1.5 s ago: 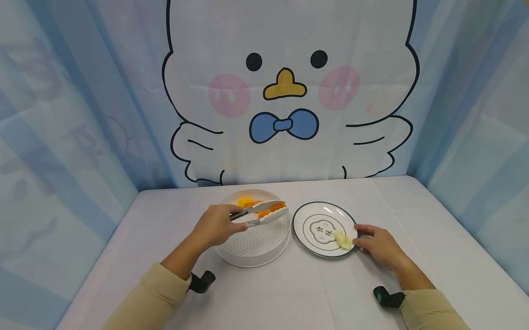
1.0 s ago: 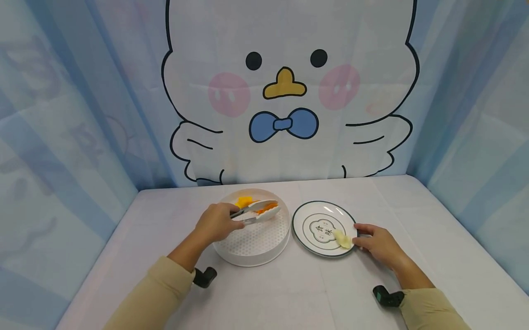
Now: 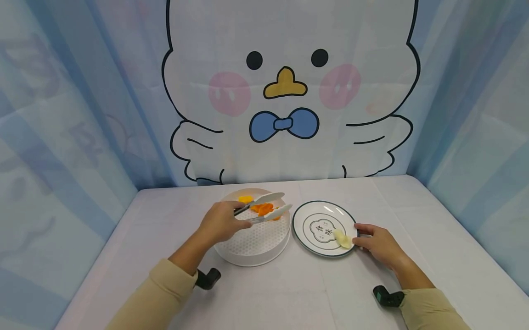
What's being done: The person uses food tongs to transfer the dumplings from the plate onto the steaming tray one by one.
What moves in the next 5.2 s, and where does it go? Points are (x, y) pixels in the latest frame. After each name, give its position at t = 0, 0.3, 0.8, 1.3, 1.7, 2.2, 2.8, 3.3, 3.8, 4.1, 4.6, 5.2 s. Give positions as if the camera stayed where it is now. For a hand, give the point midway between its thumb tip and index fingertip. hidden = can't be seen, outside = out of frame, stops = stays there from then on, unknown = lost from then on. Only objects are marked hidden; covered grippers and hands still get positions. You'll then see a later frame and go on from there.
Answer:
metal food tongs with white tips: (254, 213) (262, 215) (283, 223) (298, 233) (305, 238) (309, 238) (299, 231) (305, 234) (300, 233) (303, 235) (301, 233) (280, 227)
pale cream dumpling: (342, 239) (342, 239) (342, 239) (342, 239) (342, 239) (342, 239) (334, 232) (334, 230) (333, 231) (333, 231) (331, 227) (315, 218)
left hand: (251, 215) (259, 218) (280, 225) (294, 234) (301, 238) (303, 239) (294, 234) (300, 235) (295, 235) (297, 236) (296, 235) (276, 230)

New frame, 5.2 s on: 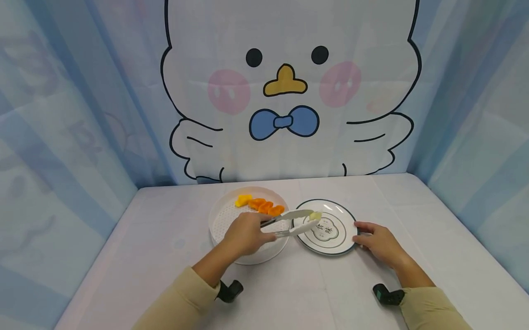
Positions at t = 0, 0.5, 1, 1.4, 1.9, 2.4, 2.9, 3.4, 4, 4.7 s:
metal food tongs with white tips: (280, 225) (254, 220) (228, 218) (215, 220) (213, 222) (214, 220) (219, 220) (236, 230) (258, 240) (285, 253)
pale cream dumpling: (315, 216) (289, 206) (261, 202) (247, 204) (242, 206) (243, 207) stops
left hand: (276, 228) (252, 223) (225, 221) (211, 224) (207, 225) (209, 225) (214, 224) (235, 233) (257, 242) (284, 258)

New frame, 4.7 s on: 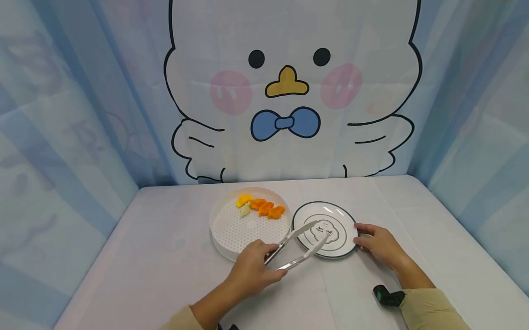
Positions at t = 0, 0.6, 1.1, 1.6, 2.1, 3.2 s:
metal food tongs with white tips: (286, 253) (297, 252) (302, 254) (302, 259) stops
left hand: (284, 258) (296, 255) (302, 258) (301, 262) (300, 262) (249, 224)
right hand: (355, 231) (354, 231) (354, 231) (355, 230) (355, 230) (345, 220)

